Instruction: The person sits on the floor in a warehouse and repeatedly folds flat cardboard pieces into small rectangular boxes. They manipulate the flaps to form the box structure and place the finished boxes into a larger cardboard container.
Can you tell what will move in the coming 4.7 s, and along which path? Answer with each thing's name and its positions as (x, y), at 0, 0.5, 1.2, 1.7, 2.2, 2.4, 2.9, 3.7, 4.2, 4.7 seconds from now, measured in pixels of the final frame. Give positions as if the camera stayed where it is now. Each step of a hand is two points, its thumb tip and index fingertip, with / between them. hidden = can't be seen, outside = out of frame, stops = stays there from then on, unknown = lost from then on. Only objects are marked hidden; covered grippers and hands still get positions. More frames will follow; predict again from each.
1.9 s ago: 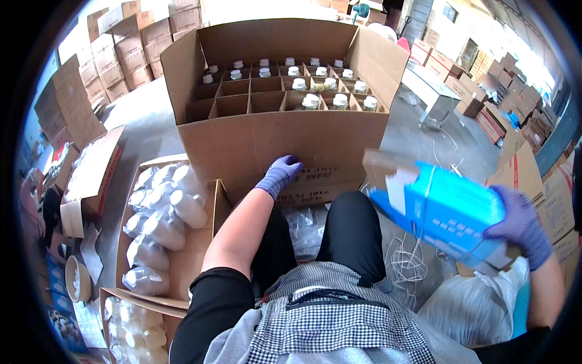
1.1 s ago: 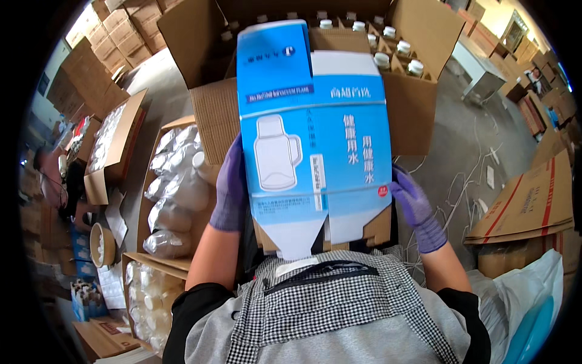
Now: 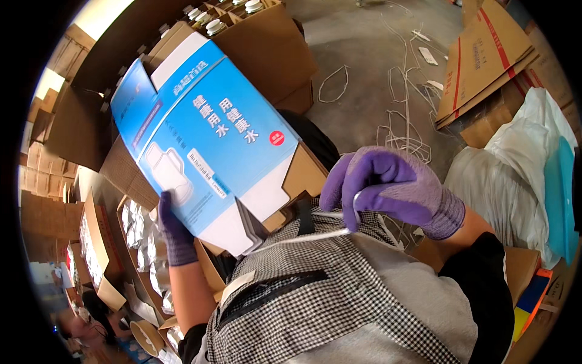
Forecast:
stack of flat blue cartons: (209, 146) (205, 130) (204, 134) (201, 119) (207, 117) (202, 124) (193, 121) (179, 154) (171, 178) (211, 221)
white binding string: (309, 237) (414, 180) hidden hidden hidden hidden hidden hidden hidden hidden
white binding string: (180, 102) (180, 91) (184, 112) (157, 21) hidden hidden hidden hidden hidden hidden
left hand: (164, 193)/(173, 180) (151, 175)/(161, 165) (149, 160)/(144, 158) (103, 106)/(104, 106) (109, 94)/(127, 95) (115, 93)/(131, 97) (96, 105)/(110, 103) (58, 239)/(52, 186) (71, 320)/(66, 261) (95, 332)/(73, 321)
right hand: (367, 201)/(356, 192) (431, 161)/(430, 150) (234, 58)/(229, 54) outside (443, 71)/(445, 67) (417, 59)/(416, 48) (170, 17)/(183, 14) outside outside outside

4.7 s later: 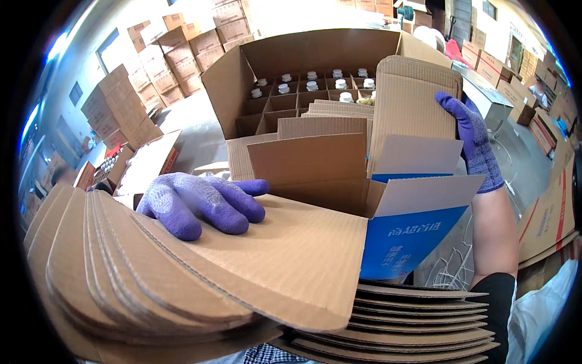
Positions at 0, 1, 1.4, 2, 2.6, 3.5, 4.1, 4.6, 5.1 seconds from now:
stack of flat blue cartons: (314, 255) (319, 216) (319, 243) (329, 204) (317, 196) (321, 201) (325, 181) (319, 199) (315, 224)
left hand: (179, 259)/(186, 238) (163, 155)/(224, 106) (152, 241)/(189, 156) (160, 192)/(205, 126) (165, 187)/(211, 133) (187, 173)/(222, 127) (224, 151)/(250, 122) (189, 187)/(219, 139) (173, 222)/(192, 169)
right hand: (443, 97)/(438, 90) (446, 97)/(438, 89) (470, 170)/(467, 141) (418, 229)/(447, 198) (399, 180)/(374, 178) (397, 204)/(377, 207) (392, 206)/(372, 200) (391, 186)/(374, 152) (393, 161)/(423, 124)

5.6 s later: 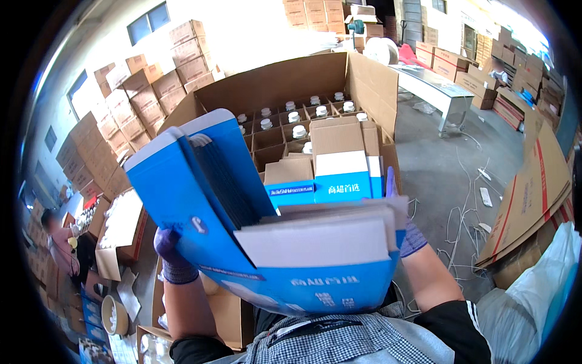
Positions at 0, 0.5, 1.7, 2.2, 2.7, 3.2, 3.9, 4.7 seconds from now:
stack of flat blue cartons: (291, 232) (286, 216) (288, 240) (289, 244) (333, 203) (335, 229) (263, 215) (256, 140)
left hand: (165, 228)/(183, 201) (198, 184)/(215, 173) (205, 204)/(215, 202) (204, 216)/(213, 209) (293, 317)/(304, 303) (302, 248)/(291, 204) (206, 236)/(220, 226) (212, 126)/(212, 136)
right hand: (363, 200)/(386, 170) (359, 209)/(375, 178) (314, 195)/(327, 157) (328, 221)/(327, 216) (384, 164)/(326, 127) (338, 231)/(314, 201) (308, 235)/(313, 192) (273, 115)/(290, 113)

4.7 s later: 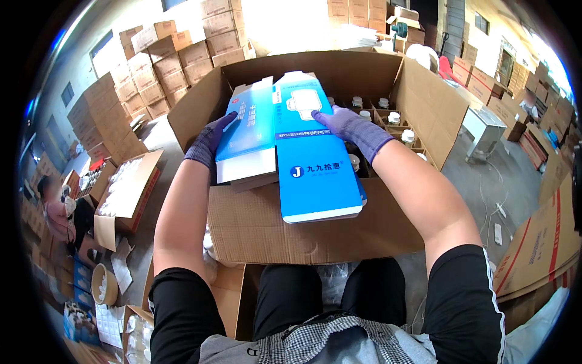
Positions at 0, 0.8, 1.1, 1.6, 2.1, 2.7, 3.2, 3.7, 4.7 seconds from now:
stack of flat blue cartons: (286, 136) (307, 147) stops
blue vacuum flask box: hidden (339, 307) (342, 360) outside (367, 341) (369, 313) outside (494, 281) hidden
blue vacuum flask box: hidden hidden (260, 222) (260, 222) (260, 222) (260, 222) (260, 222) (251, 216) (225, 254)
left hand: (236, 112)/(234, 121) (190, 243)/(200, 212) (206, 307)/(213, 274) outside (327, 334)/(329, 278) (306, 316)/(322, 292) outside/(427, 325) (204, 217)/(178, 207) (183, 228)/(188, 224)
right hand: (312, 111)/(329, 111) (482, 253)/(459, 224) (480, 330)/(464, 311) (452, 354)/(457, 322) outside/(383, 356) outside (382, 256)/(377, 251) (524, 237)/(518, 232) (439, 212)/(442, 204)

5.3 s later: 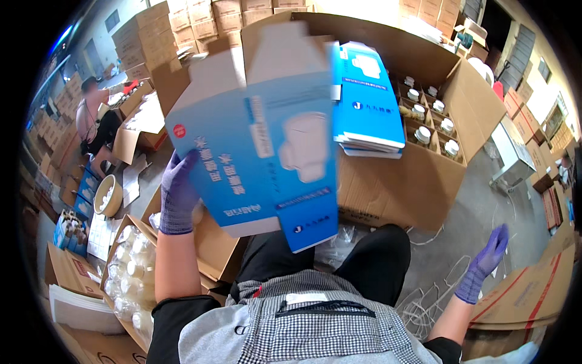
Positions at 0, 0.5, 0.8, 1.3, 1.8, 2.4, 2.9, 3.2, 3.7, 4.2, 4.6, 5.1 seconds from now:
blue vacuum flask box: (264, 146) (350, 238) (344, 237) (370, 268) (390, 294) (375, 277) (375, 294) (380, 315) (498, 273) (441, 226) (440, 212) (438, 238)
left hand: (195, 148)/(204, 135) (253, 80)/(276, 92) (266, 166)/(259, 110) (324, 218)/(326, 168) (313, 333)/(339, 268) (354, 273)/(358, 248) (363, 257)/(372, 230) (385, 284)/(399, 252) (380, 210)/(382, 210) (331, 246)/(332, 251) (336, 246)/(339, 244) (313, 77)/(282, 79)
right hand: (491, 231)/(502, 223) (517, 260)/(493, 215) (481, 272)/(467, 236) (417, 335)/(436, 320) (395, 357)/(433, 298) (397, 343)/(411, 317) outside/(369, 320) (433, 241)/(426, 224) (531, 273)/(527, 269) (431, 247)/(442, 244) (426, 232)/(436, 225) (457, 234)/(466, 221)

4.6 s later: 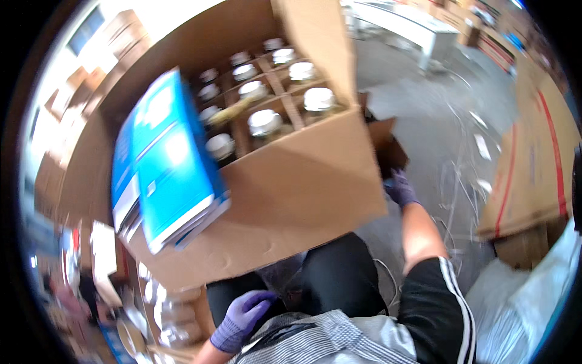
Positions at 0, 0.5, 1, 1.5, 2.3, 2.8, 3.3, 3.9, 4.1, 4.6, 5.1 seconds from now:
blue vacuum flask box: (387, 150) (382, 223) stops
blue vacuum flask box: hidden (165, 128) (106, 143) (183, 340) outside outside outside outside outside outside (469, 247)
left hand: (268, 305)/(273, 296) (138, 158)/(131, 174) (78, 208)/(82, 192) (107, 306)/(107, 284) outside/(114, 342) outside outside outside/(176, 337) outside/(206, 350) outside (206, 315)/(220, 297)
right hand: (384, 182)/(391, 167) (408, 198)/(411, 174) (291, 270)/(316, 152) outside/(196, 354) outside outside outside outside outside (310, 348)/(286, 319) (506, 244)/(507, 215)

